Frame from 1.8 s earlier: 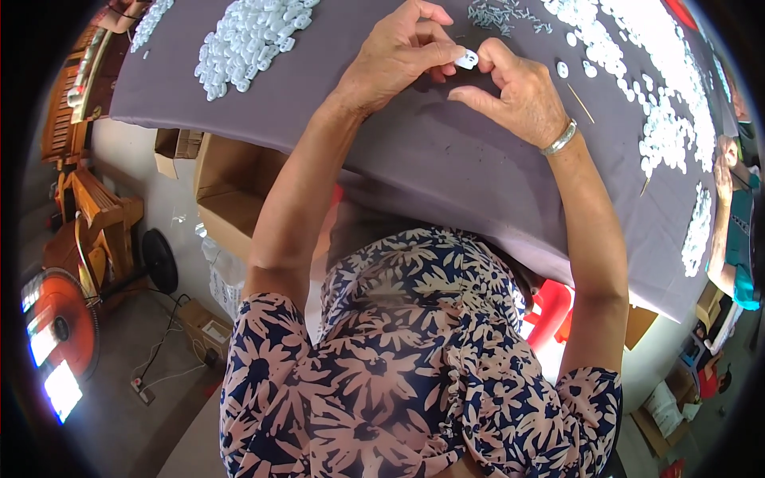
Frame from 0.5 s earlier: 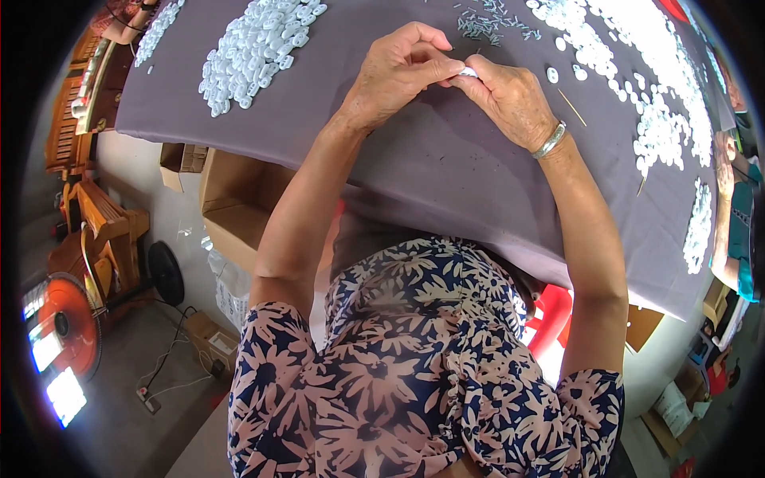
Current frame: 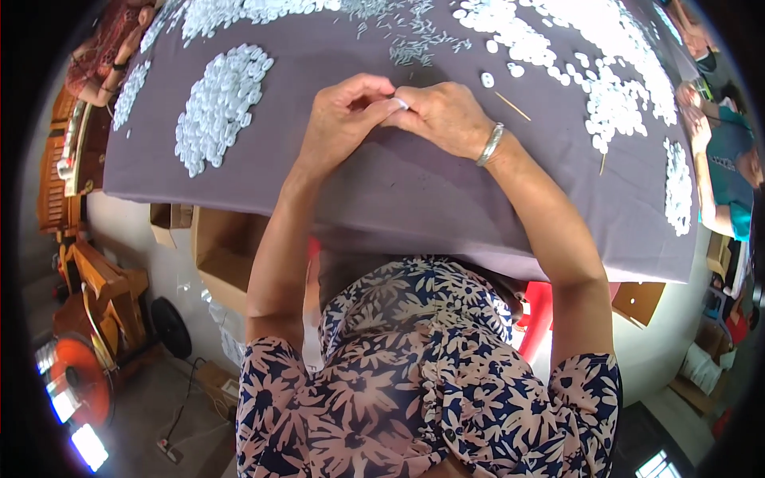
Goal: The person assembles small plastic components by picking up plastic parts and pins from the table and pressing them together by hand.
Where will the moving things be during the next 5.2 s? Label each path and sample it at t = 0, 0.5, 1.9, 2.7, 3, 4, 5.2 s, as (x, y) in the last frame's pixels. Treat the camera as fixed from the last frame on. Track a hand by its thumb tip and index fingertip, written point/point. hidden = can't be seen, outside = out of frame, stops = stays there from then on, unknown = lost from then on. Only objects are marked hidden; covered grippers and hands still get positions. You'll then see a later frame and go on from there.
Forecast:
white oval plastic shell: (400, 104) (280, 89) (261, 100) stops
small white plastic insert: hidden hidden (493, 50) (453, 82) (424, 93) (404, 82) (408, 83)
left hand: (393, 103)/(394, 93) (280, 87)/(274, 80) (420, 96)/(418, 77) (402, 88)/(399, 69) (416, 99)/(408, 65) (399, 86)/(386, 53) (399, 85)/(382, 56)
right hand: (390, 118)/(405, 105) (396, 108)/(414, 102) (493, 56)/(492, 53) (460, 82)/(465, 76) (429, 88)/(428, 85) (417, 73)/(427, 70) (408, 70)/(401, 69)

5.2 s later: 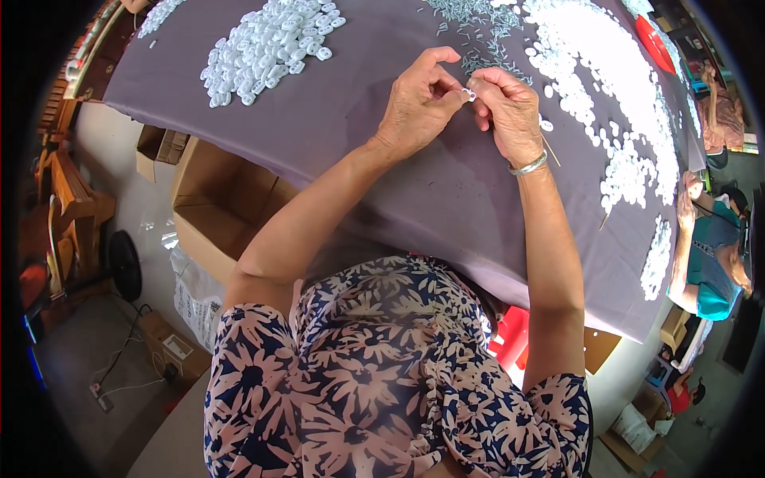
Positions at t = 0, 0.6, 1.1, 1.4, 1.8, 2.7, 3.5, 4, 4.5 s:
white oval plastic shell: (546, 125) (546, 125) (546, 125) (546, 125) (546, 125) (549, 122) (507, 117) (505, 107) (486, 93)
left hand: (462, 94)/(456, 61) (459, 94)/(449, 62) (455, 91)/(446, 61) (459, 94)/(450, 59) (459, 94)/(452, 60) (468, 100)/(464, 66) (468, 101)/(467, 73) (469, 104)/(469, 74) unknown
right hand: (474, 83)/(467, 80) (470, 83)/(465, 83) (468, 83)/(461, 84) (483, 78)/(471, 81) (559, 86)/(553, 83) (548, 124)/(550, 117) (512, 117)/(515, 113) (510, 107)/(509, 100) (492, 92)/(487, 83)

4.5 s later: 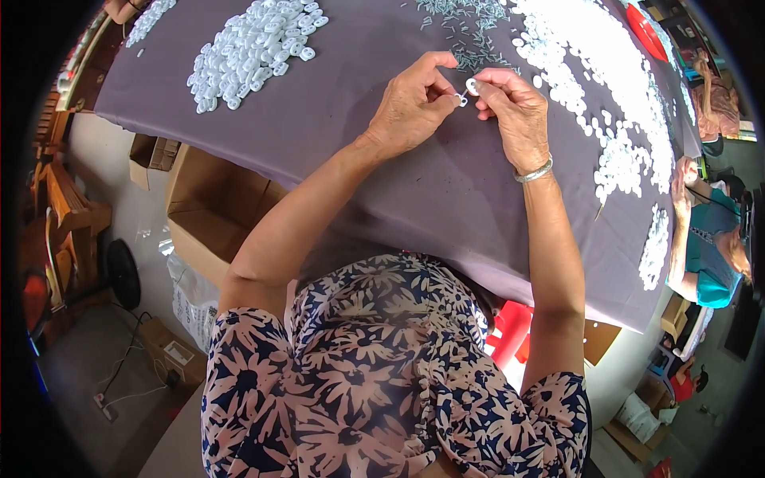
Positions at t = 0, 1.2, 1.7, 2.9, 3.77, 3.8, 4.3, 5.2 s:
small grey pin: hidden hidden hidden hidden (464, 89) (465, 92) (470, 103) hidden
white oval plastic shell: (472, 86) (471, 106) (471, 106) (472, 106) (483, 98) (485, 94) (477, 93) (467, 103)
right hand: (480, 85)/(475, 76) (482, 82)/(469, 87) (471, 92)/(469, 94) (479, 83)/(475, 82) (481, 97)/(489, 95) (484, 95)/(489, 93) (484, 90)/(480, 87) (475, 96)/(472, 95)

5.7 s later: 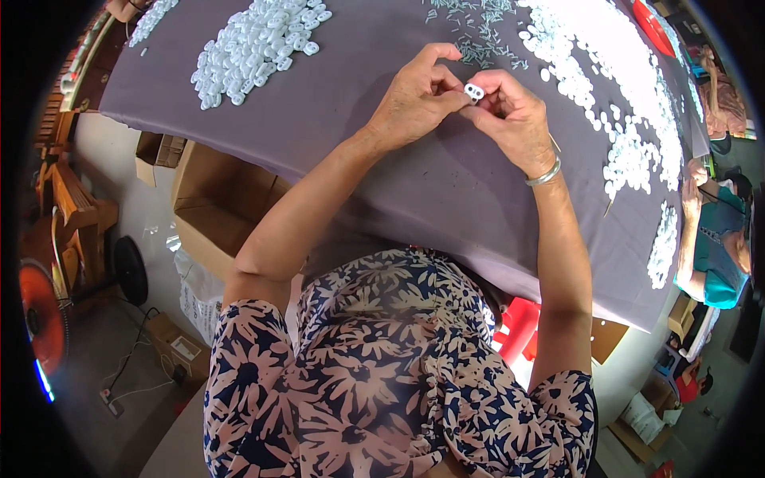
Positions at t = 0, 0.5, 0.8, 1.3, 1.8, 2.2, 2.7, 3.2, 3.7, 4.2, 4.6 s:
white oval plastic shell: (475, 92) (475, 100) (475, 100) (472, 113) (469, 114) (449, 92) (375, 75) (303, 68) stops
small white plastic insert: hidden hidden hidden hidden hidden hidden hidden hidden (548, 85) (557, 116) (551, 99)
left hand: (463, 96)/(458, 59) (466, 94)/(467, 64) (472, 97)/(469, 69) (468, 105)/(481, 81) (468, 106)/(486, 80) (437, 80)/(447, 64) (362, 34)/(363, 19) (408, 75)/(411, 63) stops
right hand: (470, 106)/(470, 87) (470, 107)/(476, 86) (468, 108)/(473, 88) (460, 116)/(479, 113) (456, 120)/(476, 120) (444, 115)/(474, 112) (505, 82)/(515, 84) (565, 80)/(559, 70) (564, 99)/(556, 85) (563, 109)/(563, 101) (547, 101)/(550, 97)

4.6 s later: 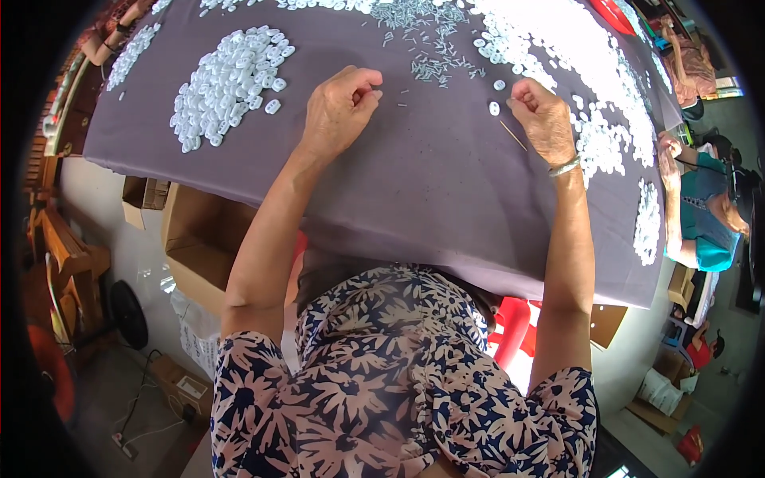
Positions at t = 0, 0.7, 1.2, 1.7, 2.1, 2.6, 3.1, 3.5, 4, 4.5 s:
small white plastic insert: (512, 100) (433, 103) (425, 105) (424, 113) (419, 117) (412, 121) (409, 112) (401, 110) (418, 104) (384, 84)
left hand: (375, 96)/(376, 85) (425, 110)/(420, 89) (421, 112)/(422, 85) (420, 116)/(422, 85) (413, 120)/(423, 84) (413, 124)/(418, 89) (399, 115)/(405, 91) (391, 111)/(397, 101) (412, 106)/(416, 108) (380, 90)/(382, 90)
right hand: (508, 104)/(510, 99) (441, 103)/(439, 96) (440, 109)/(435, 103) (448, 118)/(429, 107) (438, 115)/(423, 109) (422, 120)/(416, 121) (418, 116)/(419, 117) (414, 115)/(410, 115) (442, 108)/(438, 108) (467, 82)/(465, 82)

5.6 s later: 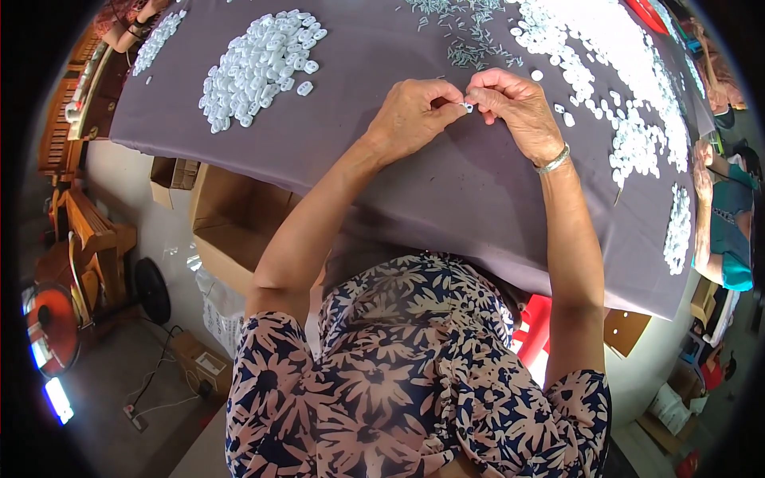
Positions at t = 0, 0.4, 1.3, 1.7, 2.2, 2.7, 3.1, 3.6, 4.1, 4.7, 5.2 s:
white oval plastic shell: (532, 98) (532, 98) (532, 98) (532, 98) (532, 98) (528, 98) (534, 92) (538, 95) (475, 95) stops
right hand: (475, 91)/(468, 92) (471, 91)/(466, 95) (464, 93)/(464, 96) (518, 74)/(513, 70) (530, 99)/(539, 98) (532, 97)/(531, 90) (534, 94)/(536, 89) (538, 96)/(541, 88) (484, 87)/(476, 84) stops

